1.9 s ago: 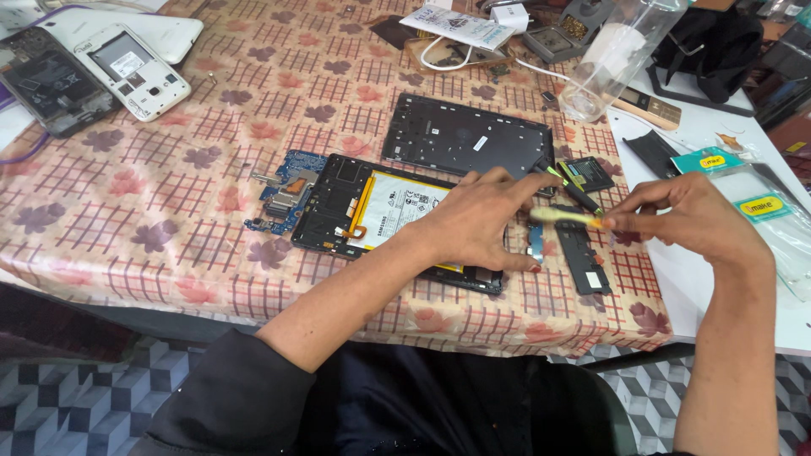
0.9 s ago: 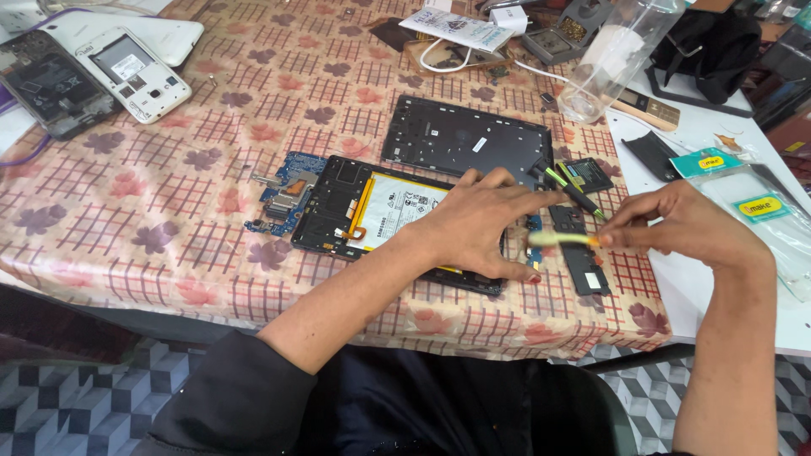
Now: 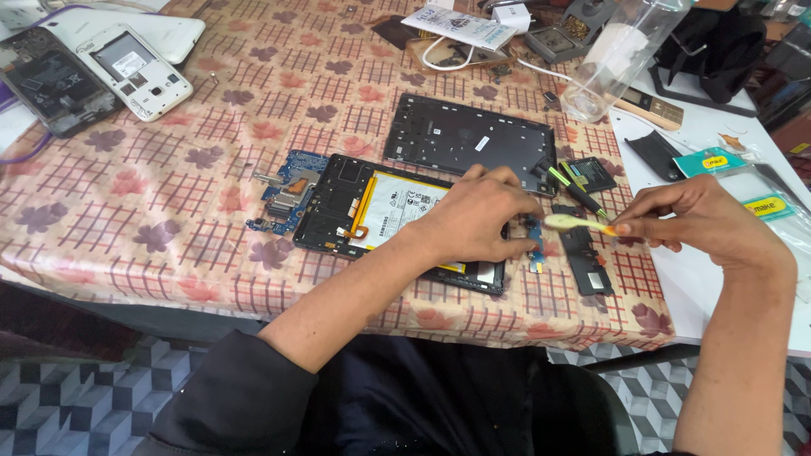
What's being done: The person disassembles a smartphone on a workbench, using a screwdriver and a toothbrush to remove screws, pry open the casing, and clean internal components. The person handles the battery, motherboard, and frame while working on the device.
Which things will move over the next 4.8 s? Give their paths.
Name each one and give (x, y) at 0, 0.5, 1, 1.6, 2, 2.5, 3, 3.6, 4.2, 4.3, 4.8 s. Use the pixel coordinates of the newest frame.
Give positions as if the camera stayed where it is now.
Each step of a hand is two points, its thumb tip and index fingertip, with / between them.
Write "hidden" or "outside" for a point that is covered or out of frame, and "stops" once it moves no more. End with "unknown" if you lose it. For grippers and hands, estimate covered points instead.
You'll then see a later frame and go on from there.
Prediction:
orange and pale yellow toothbrush: (613, 229) (630, 197) (612, 221) (601, 239) (598, 227) (601, 218) (597, 220) (595, 219) (593, 231) (594, 242) (602, 243)
small narrow blue circuit board: (535, 238) (546, 226) (534, 234) stops
left hand: (531, 254)/(537, 218) (542, 219)/(552, 200) (524, 271)/(538, 219) (530, 273)/(550, 174) (528, 275)/(553, 170) (528, 274)/(550, 164) (528, 275)/(552, 163) (529, 275)/(550, 164) (527, 273)/(548, 166) (526, 273)/(547, 168) (519, 278)/(544, 226)
right hand: (625, 231)/(619, 226) (639, 197)/(636, 193) (622, 224)/(622, 220) (609, 239)/(609, 237) (612, 228)/(609, 222) (616, 220)/(615, 211) (609, 221)/(605, 212) (610, 220)/(604, 210) (609, 233)/(601, 222) (607, 244)/(596, 235) (618, 246)/(607, 236)

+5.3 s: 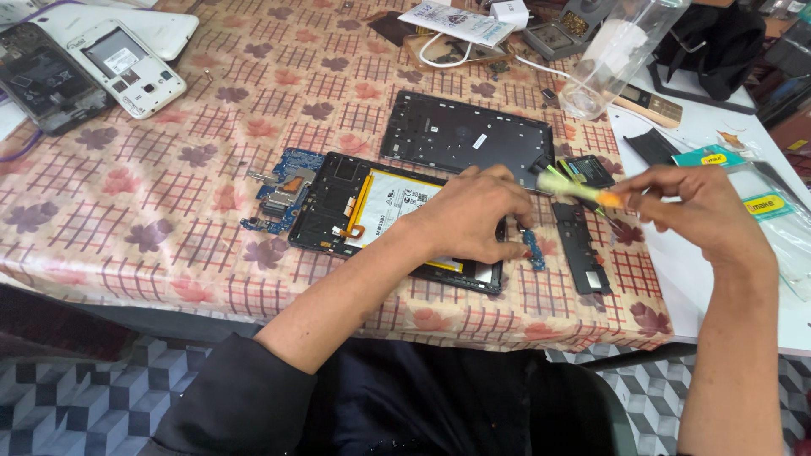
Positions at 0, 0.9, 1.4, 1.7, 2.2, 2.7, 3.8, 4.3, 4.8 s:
orange and pale yellow toothbrush: (611, 199) (596, 179) stops
small narrow blue circuit board: (530, 242) (546, 189) (505, 217) (502, 219) (499, 219) (503, 216) (500, 224) stops
left hand: (518, 256)/(523, 227) (523, 184)/(518, 177) (470, 230)/(476, 216) (474, 232)/(477, 217) (477, 233)/(475, 217) (477, 234)/(476, 218) (475, 232)/(477, 218) (478, 230)/(478, 219) (489, 246)/(492, 217)
right hand: (632, 205)/(620, 191) (561, 211)/(549, 180) (520, 199)/(505, 187) (516, 200)/(498, 185) (513, 201)/(497, 187) (518, 197)/(503, 182) (516, 208)/(498, 193) (513, 215)/(497, 198) (515, 212)/(502, 200)

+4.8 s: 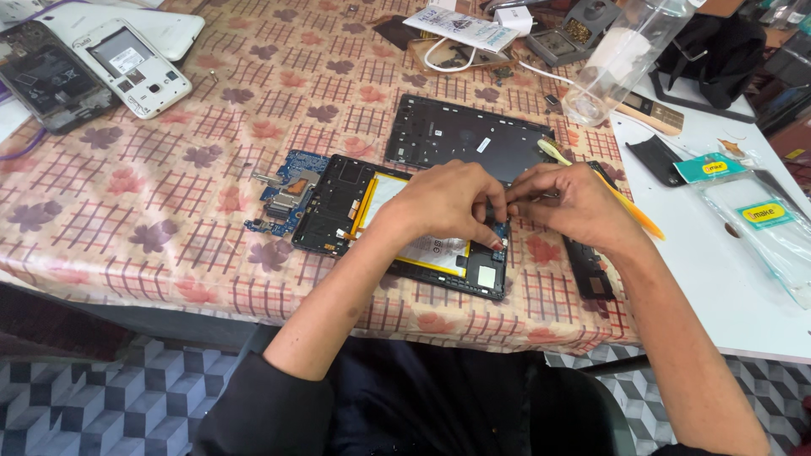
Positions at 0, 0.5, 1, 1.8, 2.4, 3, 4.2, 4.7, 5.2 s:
left hand: (492, 250)/(495, 221) (492, 256)/(505, 225) (496, 258)/(504, 233) (498, 235)/(504, 215) (483, 202)/(495, 206) (485, 207)/(498, 210) (489, 238)/(493, 238) (472, 252)/(488, 242) (465, 254)/(485, 240)
right hand: (519, 215)/(505, 203) (519, 218)/(505, 205) (521, 221)/(510, 207) (524, 211)/(513, 197) (530, 213)/(515, 205) (539, 220)/(515, 211) (533, 216)/(514, 208) stops

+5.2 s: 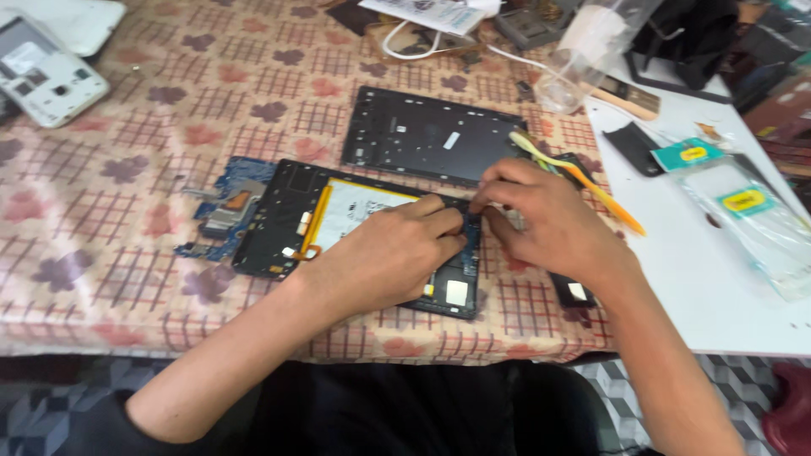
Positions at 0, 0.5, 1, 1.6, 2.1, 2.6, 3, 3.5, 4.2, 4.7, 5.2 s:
narrow black plastic speaker cover: (568, 281) (568, 281) (568, 281) (568, 281) (568, 281) (568, 281) (568, 281) (568, 281) (530, 260) (526, 251) (522, 249)
dark gray tablet back cover: (437, 137) (437, 137) (437, 137) (437, 137) (437, 137) (437, 137) (437, 137) (437, 137) (437, 137) (437, 137) (428, 151)
left hand: (428, 264)/(449, 248) (429, 263)/(438, 251) (427, 262)/(432, 253) (435, 260)/(444, 252) (421, 227)/(430, 212) (422, 208)/(426, 197) (419, 207)/(425, 196) (415, 208)/(423, 197) (437, 228)/(442, 214) stops
right hand: (493, 221)/(477, 207) (499, 257)/(471, 246) (487, 283)/(468, 258) (503, 267)/(471, 252) (563, 189)/(562, 174) (592, 406)/(603, 364) (572, 455)/(578, 384) (577, 390)/(565, 271) (535, 316)/(511, 190) (533, 311)/(511, 183) (520, 304)/(504, 169)

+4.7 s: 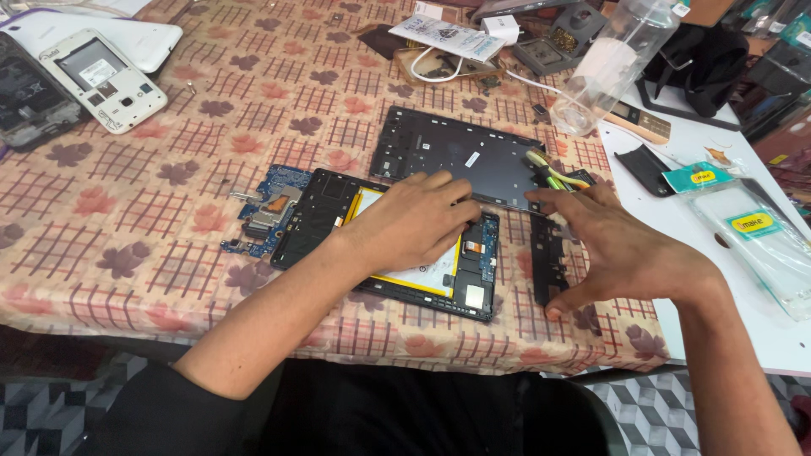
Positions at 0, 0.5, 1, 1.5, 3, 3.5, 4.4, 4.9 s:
narrow black plastic speaker cover: (547, 258) (545, 255) (547, 274) (531, 292) (488, 267) stops
right hand: (553, 317)/(533, 193) (541, 309)/(528, 179) (552, 330)/(518, 179) (531, 358)/(496, 213) (469, 321)/(493, 180) (476, 325)/(503, 177) (467, 331)/(490, 184) (466, 331)/(492, 176)

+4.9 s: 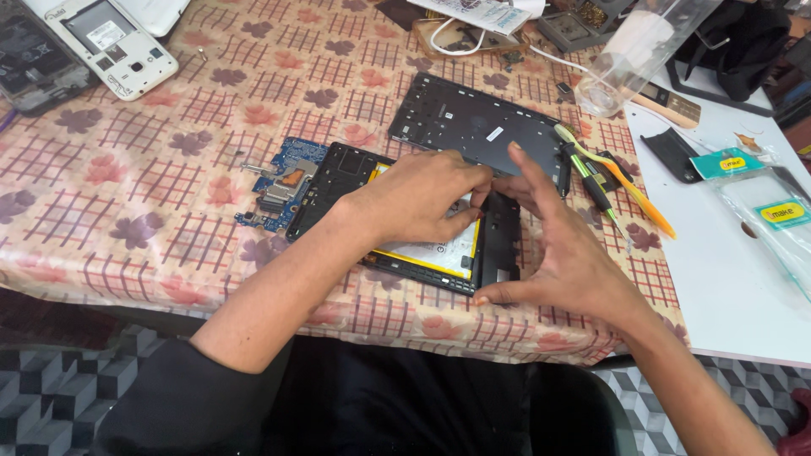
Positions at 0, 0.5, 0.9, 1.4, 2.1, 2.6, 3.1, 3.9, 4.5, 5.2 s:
black and green screwdriver: (593, 187) (593, 187) (593, 187) (593, 187) (593, 187) (593, 187) (587, 182) (551, 68) (532, 75) (527, 64)
left hand: (470, 218)/(469, 202) (473, 216)/(472, 199) (487, 245)/(488, 187) (483, 252)/(493, 204) (472, 279)/(492, 201) (471, 287)/(478, 214) (484, 260)/(485, 213) (485, 268)/(474, 222) stops
right hand: (477, 307)/(512, 146) (475, 307)/(520, 148) (474, 306)/(516, 145) (521, 254)/(519, 183) (493, 269)/(510, 181) (500, 266)/(516, 181) (579, 206)/(588, 172) (549, 86)/outside (523, 100)/(567, 23) (516, 91)/(566, 14)

